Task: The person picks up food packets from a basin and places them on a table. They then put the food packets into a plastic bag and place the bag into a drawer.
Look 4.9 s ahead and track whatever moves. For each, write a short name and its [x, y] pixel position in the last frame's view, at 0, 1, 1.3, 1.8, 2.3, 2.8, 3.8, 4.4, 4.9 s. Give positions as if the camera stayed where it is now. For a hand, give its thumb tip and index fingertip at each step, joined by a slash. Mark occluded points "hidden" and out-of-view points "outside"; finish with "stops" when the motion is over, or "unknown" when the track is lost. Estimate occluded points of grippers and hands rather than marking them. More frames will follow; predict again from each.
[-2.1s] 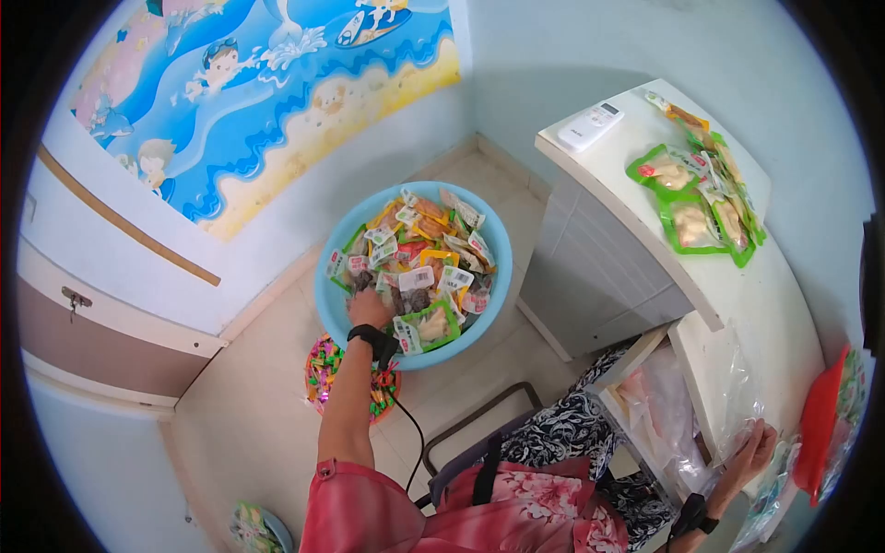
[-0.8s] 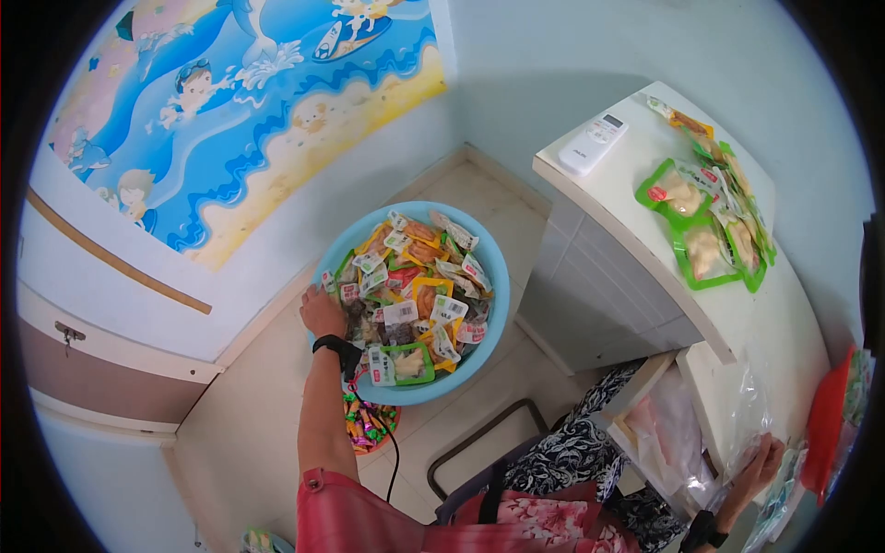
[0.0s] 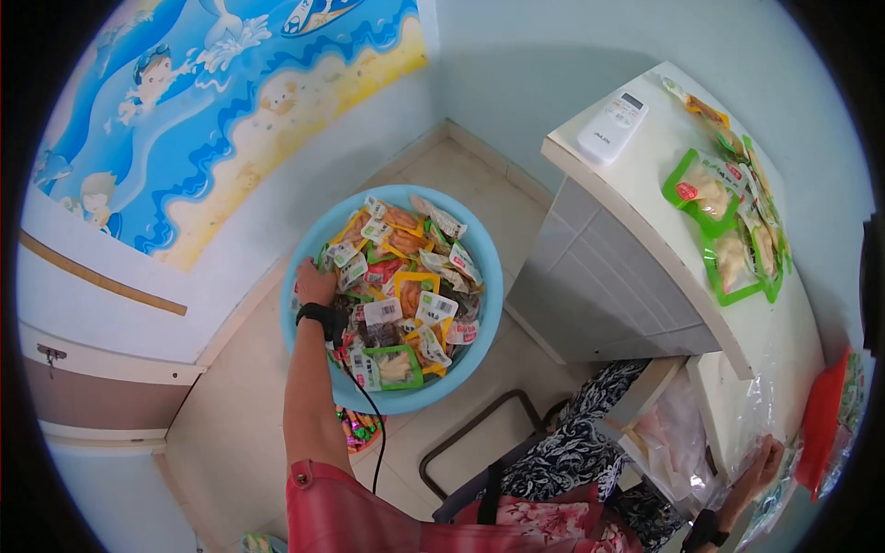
bunch of green-edged food packets: hidden [343, 312] [346, 338] [324, 338] [441, 340] [655, 327] [700, 185] [710, 186] [710, 186]
clear plastic bag: [754, 412] [753, 403] [753, 401] [747, 401] [740, 398] [748, 402] [756, 427] [741, 418] [741, 407]
left hand: [327, 274]/[319, 266] [341, 342]/[342, 339] [357, 361]/[352, 353] [315, 340]/[310, 327] [430, 362]/[429, 330] [678, 359]/[679, 293] [723, 150]/[687, 70] [348, 162]/[339, 143] [299, 319]/[292, 309]

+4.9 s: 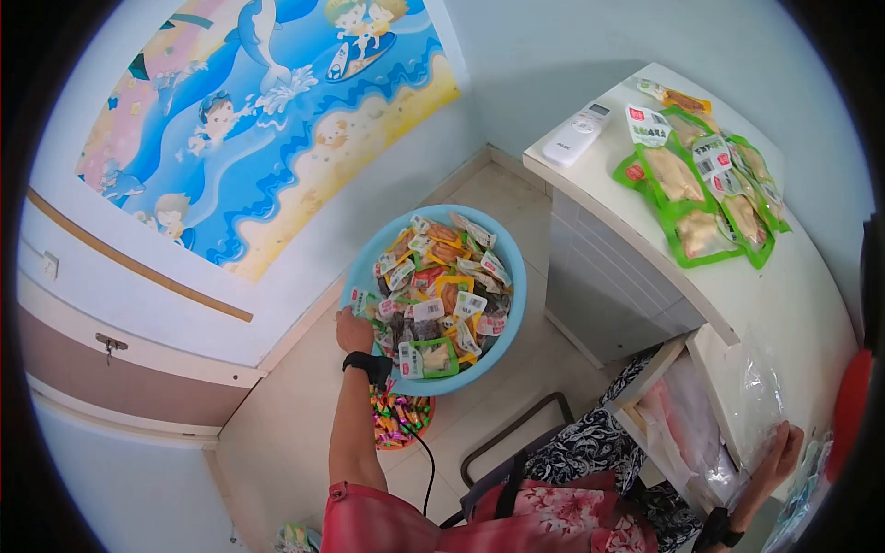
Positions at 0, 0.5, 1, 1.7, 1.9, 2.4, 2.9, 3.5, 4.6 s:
green-edged food packet: [364, 304] [365, 303] [365, 283] [374, 273] [371, 276] [366, 284] [360, 293] [413, 261] [376, 346]
left hand: [355, 318]/[350, 309] [369, 305]/[367, 311] [372, 298]/[376, 305] [371, 285]/[366, 263] [367, 290]/[366, 273] [363, 294]/[362, 291] [348, 279]/[342, 285] [423, 263]/[412, 272] [362, 300]/[367, 301]

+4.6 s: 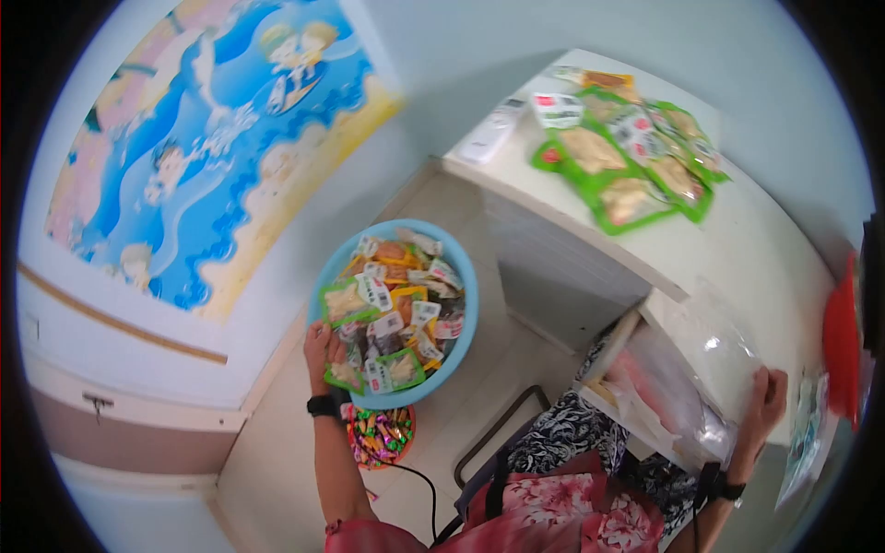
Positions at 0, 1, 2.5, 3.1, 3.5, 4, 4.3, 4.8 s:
green-edged food packet: [343, 366] [739, 261] [739, 281] stops
green-edged food packet: [353, 297] [770, 266] [769, 277] stops
clear plastic bag: [725, 337] [757, 373] [721, 351] [719, 342] stops
left hand: [322, 323]/[327, 323] [769, 223]/[770, 220] [417, 336]/[413, 332] [448, 325]/[442, 305] [380, 337]/[372, 324] [431, 315]/[428, 301] [447, 330]/[441, 316] [382, 336]/[378, 316]

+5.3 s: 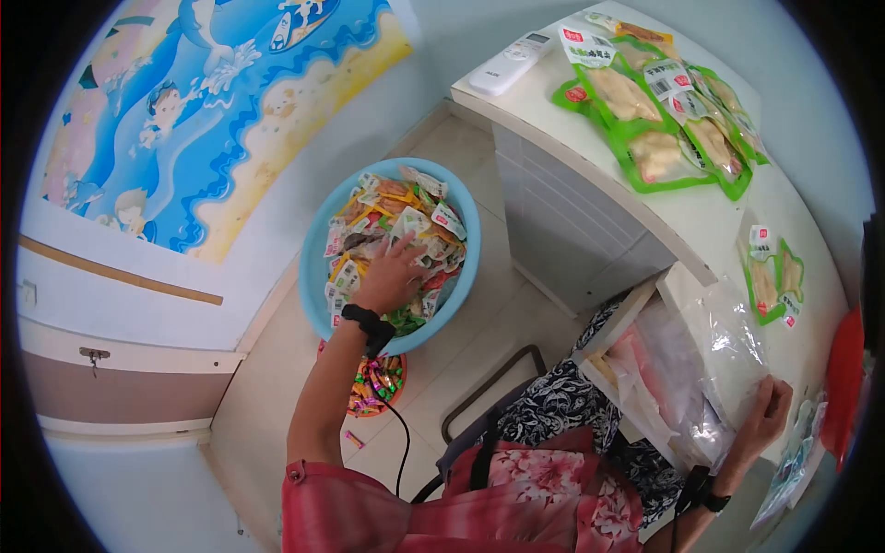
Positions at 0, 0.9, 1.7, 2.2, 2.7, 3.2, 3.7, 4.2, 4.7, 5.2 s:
left hand: [411, 285]/[424, 270] [404, 279]/[416, 270] [411, 237]/[419, 232] [390, 311]/[394, 302] [374, 313]/[382, 295] [412, 272]/[412, 263] [424, 278]/[431, 272] [408, 292]/[434, 281] [420, 277]/[423, 278] [432, 256]/[425, 257]

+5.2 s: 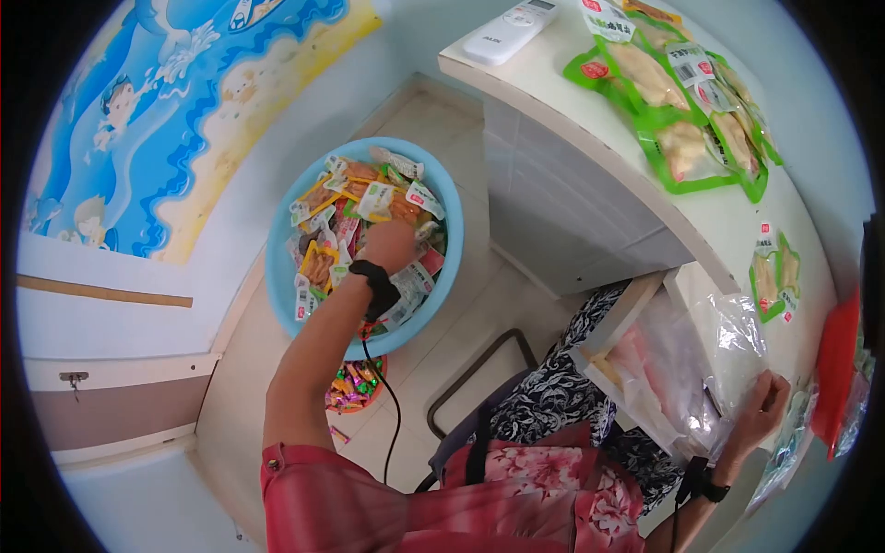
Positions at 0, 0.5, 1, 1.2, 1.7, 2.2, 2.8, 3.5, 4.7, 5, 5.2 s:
green-edged food packet: hidden hidden hidden hidden [424, 246] [424, 246] [359, 241] [657, 90] [706, 88] stops
green-edged food packet: hidden hidden hidden hidden [374, 212] [374, 212] [374, 212] [374, 212] [374, 212] [371, 219] [347, 234]
left hand: [409, 244]/[401, 245] [356, 240]/[353, 251] [358, 215]/[343, 199] [422, 207]/[410, 182] [406, 272]/[407, 259] [407, 244]/[389, 247] [340, 241]/[343, 252] [660, 59]/[655, 68] [367, 212]/[364, 224] [366, 220]/[360, 228] [332, 237]/[327, 243]

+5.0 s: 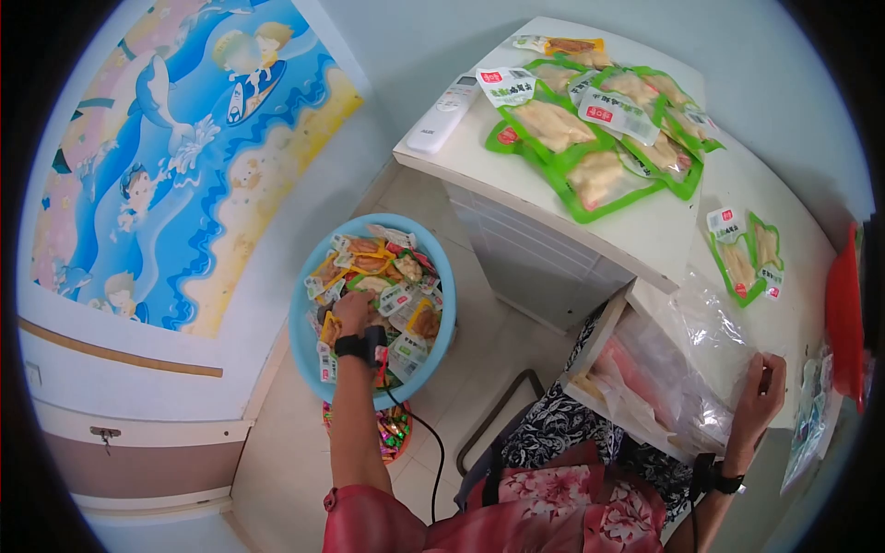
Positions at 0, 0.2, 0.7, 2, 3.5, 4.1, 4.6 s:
green-edged food packet: [375, 288] [355, 302] [330, 267] [811, 440] [801, 433] [797, 408] [792, 408]
clear plastic bag: [711, 318] [709, 316] [707, 320] [794, 406] [786, 390] [783, 356] [779, 357]
left hand: [372, 288]/[368, 296] [343, 306]/[340, 311] [305, 286]/[310, 264] [782, 432]/[783, 421] [784, 436]/[792, 435] [764, 401]/[783, 370] [774, 418]/[775, 413]
right hand: [760, 358]/[760, 364] [759, 358]/[760, 364] [760, 361]/[760, 364] [768, 465]/[791, 445] [774, 433]/[775, 427] [783, 417]/[778, 409] [780, 409]/[778, 396]

